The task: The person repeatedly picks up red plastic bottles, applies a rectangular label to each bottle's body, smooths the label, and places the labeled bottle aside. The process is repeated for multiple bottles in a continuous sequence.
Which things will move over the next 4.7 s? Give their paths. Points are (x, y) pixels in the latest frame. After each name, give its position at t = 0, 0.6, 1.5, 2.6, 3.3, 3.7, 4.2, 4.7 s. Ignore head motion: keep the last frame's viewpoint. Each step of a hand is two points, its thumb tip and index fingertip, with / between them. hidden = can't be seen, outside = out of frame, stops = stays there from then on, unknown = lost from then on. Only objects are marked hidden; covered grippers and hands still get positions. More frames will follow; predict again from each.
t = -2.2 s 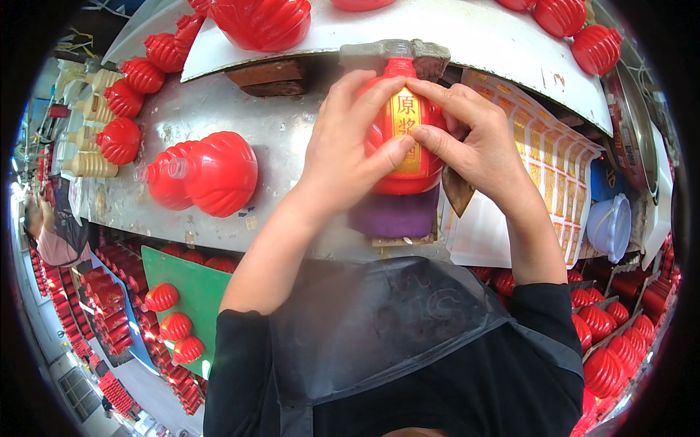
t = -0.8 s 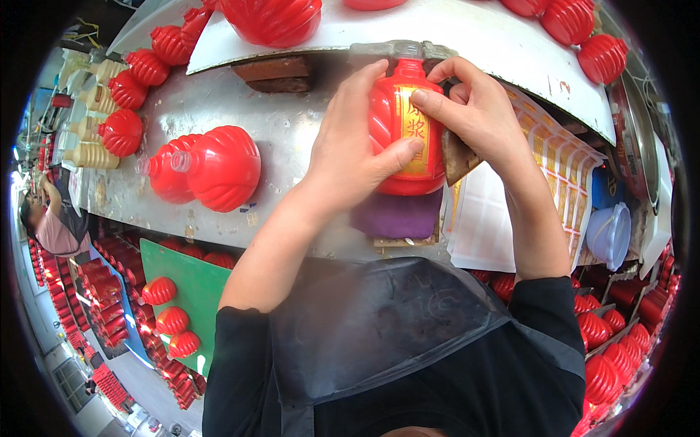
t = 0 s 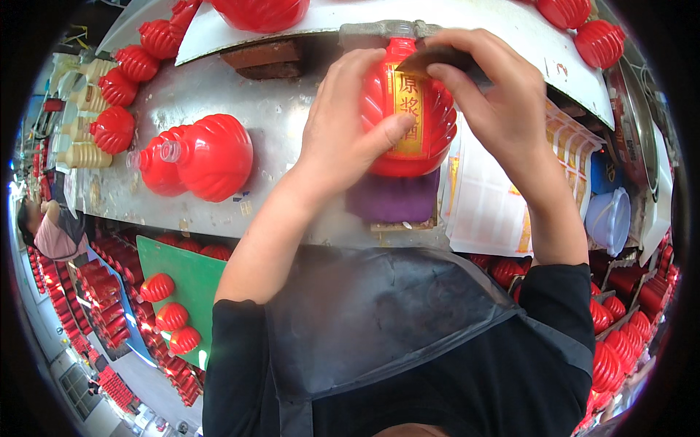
red ribbed plastic bottle: (406, 115) (405, 110) (404, 111) (403, 108) (402, 116) (407, 126) (412, 140) (413, 135)
flat brown scraper: (435, 62) (407, 159) (438, 208) (395, 177) (413, 36) (432, 88) (433, 85) (462, 80)
gold rectangular label: (408, 109) (406, 102) (406, 107) (405, 105) (407, 112) (417, 136) (418, 152) (415, 147)
left hand: (403, 115)/(375, 53) (384, 98)/(370, 53) (400, 136)/(356, 80) (350, 110)/(356, 78) (397, 76)/(373, 63) (383, 63)/(387, 60) (434, 131)/(394, 52) (412, 86)/(393, 52)
right hand: (440, 78)/(434, 57) (428, 181)/(419, 176) (416, 147)/(447, 92) (414, 201)/(402, 193) (426, 35)/(417, 11) (447, 86)/(447, 57) (445, 80)/(446, 52) (455, 83)/(460, 50)

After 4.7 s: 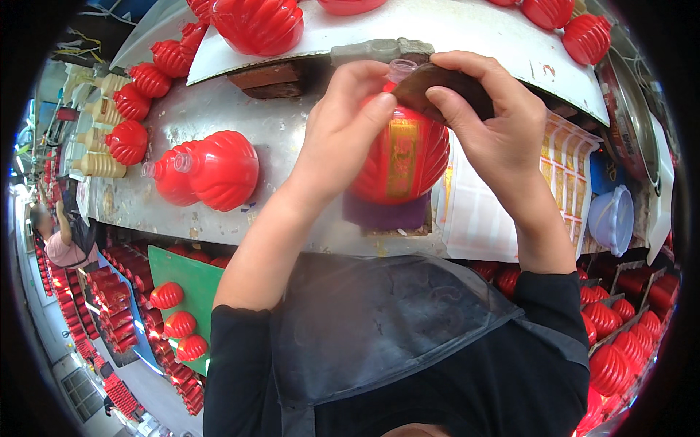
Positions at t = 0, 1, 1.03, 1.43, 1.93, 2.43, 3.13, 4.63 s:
red ribbed plastic bottle: (400, 145) (388, 130) (388, 132) (392, 154) (388, 172) (184, 299) (180, 297) (183, 293)
red ribbed plastic bottle: (222, 170) (222, 170) (222, 170) (222, 170) (222, 170) (222, 170) (241, 174) (631, 118)
flat brown scraper: (440, 90) (375, 210) (373, 218) (439, 118) (474, 110) (460, 104) (309, 166) hidden
gold rectangular label: (402, 156) (392, 135) (393, 138) (402, 162) hidden hidden hidden hidden
left hand: (394, 100)/(380, 69) (355, 73)/(353, 53) (358, 75)/(355, 52) (392, 91)/(382, 78) (369, 158)/(351, 155) (167, 286)/(171, 294) (161, 282)/(161, 283) (235, 163)/(225, 149)
right hand: (434, 93)/(435, 61) (396, 222)/(384, 222) (397, 214)/(387, 210) (439, 110)/(447, 84) (490, 97)/(492, 68) (449, 60)/(435, 73) (256, 142)/(262, 123) (645, 128)/(642, 131)

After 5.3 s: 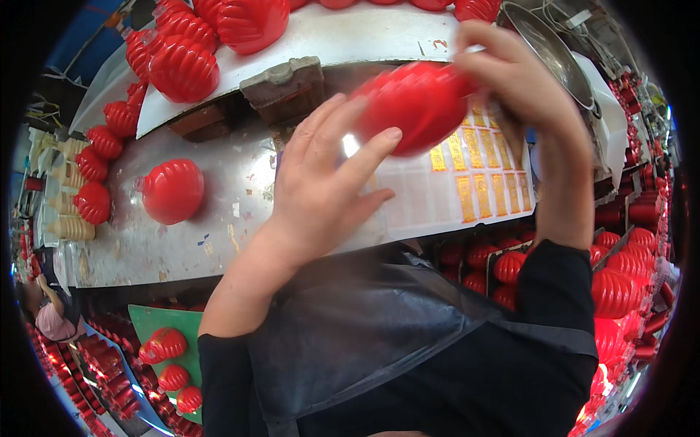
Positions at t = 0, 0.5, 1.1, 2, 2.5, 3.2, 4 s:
red ribbed plastic bottle: (411, 107) (307, 137) stops
flat brown scraper: (510, 129) (449, 213) (456, 227) (354, 180) (359, 153) (378, 180) (375, 173)
gold rectangular label: hidden (436, 148) (418, 204) (307, 134) (312, 134) (309, 131) (306, 132)
left hand: (369, 185)/(385, 132) (303, 133)/(271, 101) (302, 145)/(269, 111) (305, 133)/(264, 102) (314, 151)/(268, 112) (307, 143)/(272, 111) (303, 144)/(273, 111)
right hand: (459, 59)/(463, 62) (435, 177)/(436, 169) (425, 190)/(424, 194) (324, 152)/(307, 131) (314, 123)/(295, 93) (324, 150)/(325, 96) (319, 140)/(317, 87)

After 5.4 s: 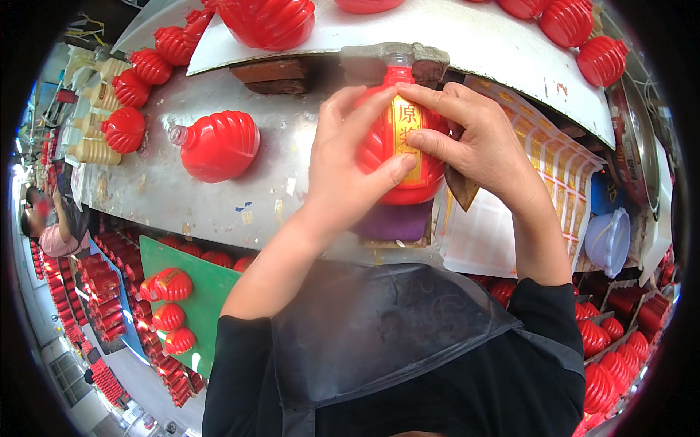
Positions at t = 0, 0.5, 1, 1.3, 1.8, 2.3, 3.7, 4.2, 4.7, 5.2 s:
red ribbed plastic bottle: (401, 142) (403, 141) (405, 133) (401, 137) (404, 144) (406, 156) (397, 152) (403, 157) (396, 148) (402, 138)
flat brown scraper: (462, 186) (480, 131) (399, 183) (416, 164) (401, 64) (428, 96) (451, 139) (457, 125) (414, 167) (409, 172)
gold rectangular label: (408, 139) (409, 138) (407, 132) (407, 134) (409, 139) (413, 163) (405, 158) (415, 177) (405, 156) (409, 138)
left hand: (411, 163)/(388, 92) (410, 163)/(393, 96) (378, 133)/(369, 86) (358, 124)/(368, 91) (407, 135)/(370, 77) (422, 144)/(385, 61) (372, 84)/(378, 69) (403, 118)/(386, 77) (382, 87)/(378, 71) (370, 88)/(377, 74)
right hand: (417, 136)/(403, 86) (450, 80)/(432, 65) (423, 199)/(407, 191) (433, 188)/(432, 185) (410, 63)/(397, 36) (435, 92)/(430, 61) (440, 146)/(448, 122) (463, 119)/(471, 94) (439, 180)/(433, 181) (401, 213)/(389, 201)

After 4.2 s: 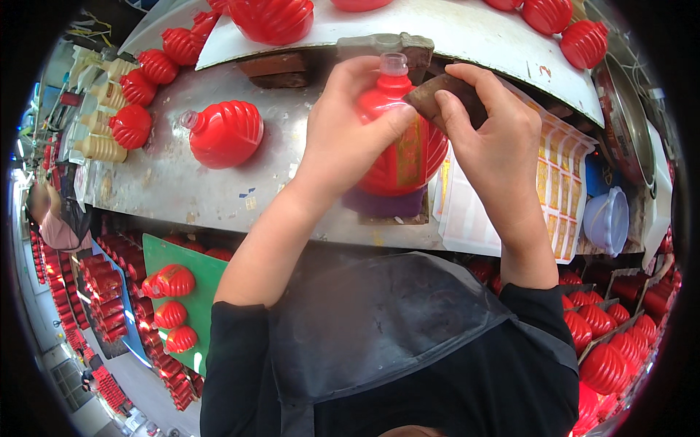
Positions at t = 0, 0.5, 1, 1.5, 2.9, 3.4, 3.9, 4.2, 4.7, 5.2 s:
red ribbed plastic bottle: (398, 137) (390, 130) (396, 120) (406, 146) (191, 307) (185, 311) stops
red ribbed plastic bottle: (225, 134) (225, 134) (225, 134) (225, 134) (225, 134) (218, 136) (292, 127) (591, 98) (644, 111) hidden
red ribbed plastic bottle: (131, 126) (131, 126) (131, 126) (131, 126) (131, 126) (131, 126) (131, 126) (142, 125) (146, 120) (149, 150)
red ribbed plastic bottle: (138, 87) (138, 87) (138, 87) (138, 87) (138, 87) (138, 87) (138, 87) (138, 87) (143, 86) (138, 109)
flat brown scraper: (443, 98) (407, 138) (402, 140) (448, 107) (273, 111) (264, 139) (366, 122) hidden hidden hidden
gold rectangular label: (409, 151) (399, 134) (402, 117) (416, 148) hidden hidden hidden hidden hidden hidden
left hand: (395, 96)/(378, 63) (375, 72)/(371, 60) (364, 72)/(371, 62) (396, 80)/(392, 61) (174, 311)/(175, 317) (135, 258)/(127, 263) (118, 121)/(99, 128) (122, 103)/(118, 105) (130, 70)/(121, 74) (123, 106)/(118, 110)
right hand: (447, 92)/(453, 70) (431, 151)/(424, 147) (397, 180)/(384, 166) (455, 98)/(455, 73) (212, 95)/(223, 71) (213, 122)/(206, 89) (325, 78)/(336, 77) (627, 116)/(628, 122) (646, 120)/(648, 125) (628, 109)/(629, 112)

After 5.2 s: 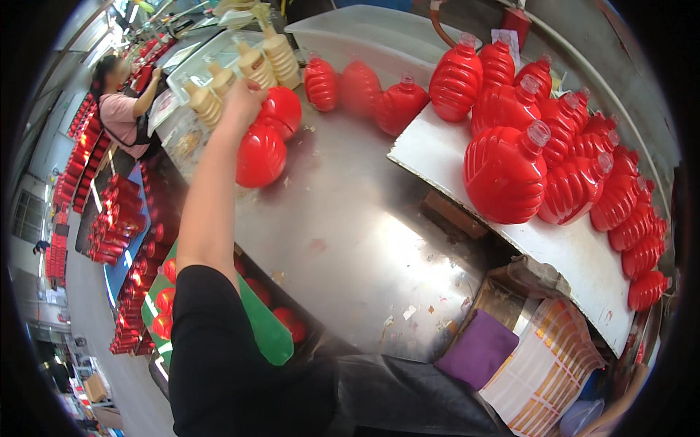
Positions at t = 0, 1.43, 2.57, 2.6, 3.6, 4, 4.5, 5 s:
red ribbed plastic bottle: hidden (514, 354) (505, 319) (505, 318) (513, 330) (507, 328) (510, 330) (510, 324)
red ribbed plastic bottle: (259, 155) (361, 287) stops
red ribbed plastic bottle: (279, 111) (419, 248) stops
flat brown scraper: hidden (539, 364) outside outside (501, 401) (521, 375) (513, 394) (507, 385)
gold rectangular label: hidden hidden (502, 411) (503, 410) (516, 337) (517, 333) (518, 331) (516, 324)
left hand: (264, 92)/(255, 90) (494, 378)/(528, 328) (507, 330)/(506, 273) (506, 330)/(505, 273) (523, 332)/(519, 277) (504, 352)/(514, 290) (507, 338)/(516, 290) (506, 327)/(514, 285)
right hand: (640, 354)/(640, 355) (551, 319)/(550, 308) (502, 416)/(500, 413) (505, 413)/(501, 411) (508, 368)/(521, 351) (520, 336)/(534, 303) (515, 354)/(543, 308) (512, 345)/(542, 302)

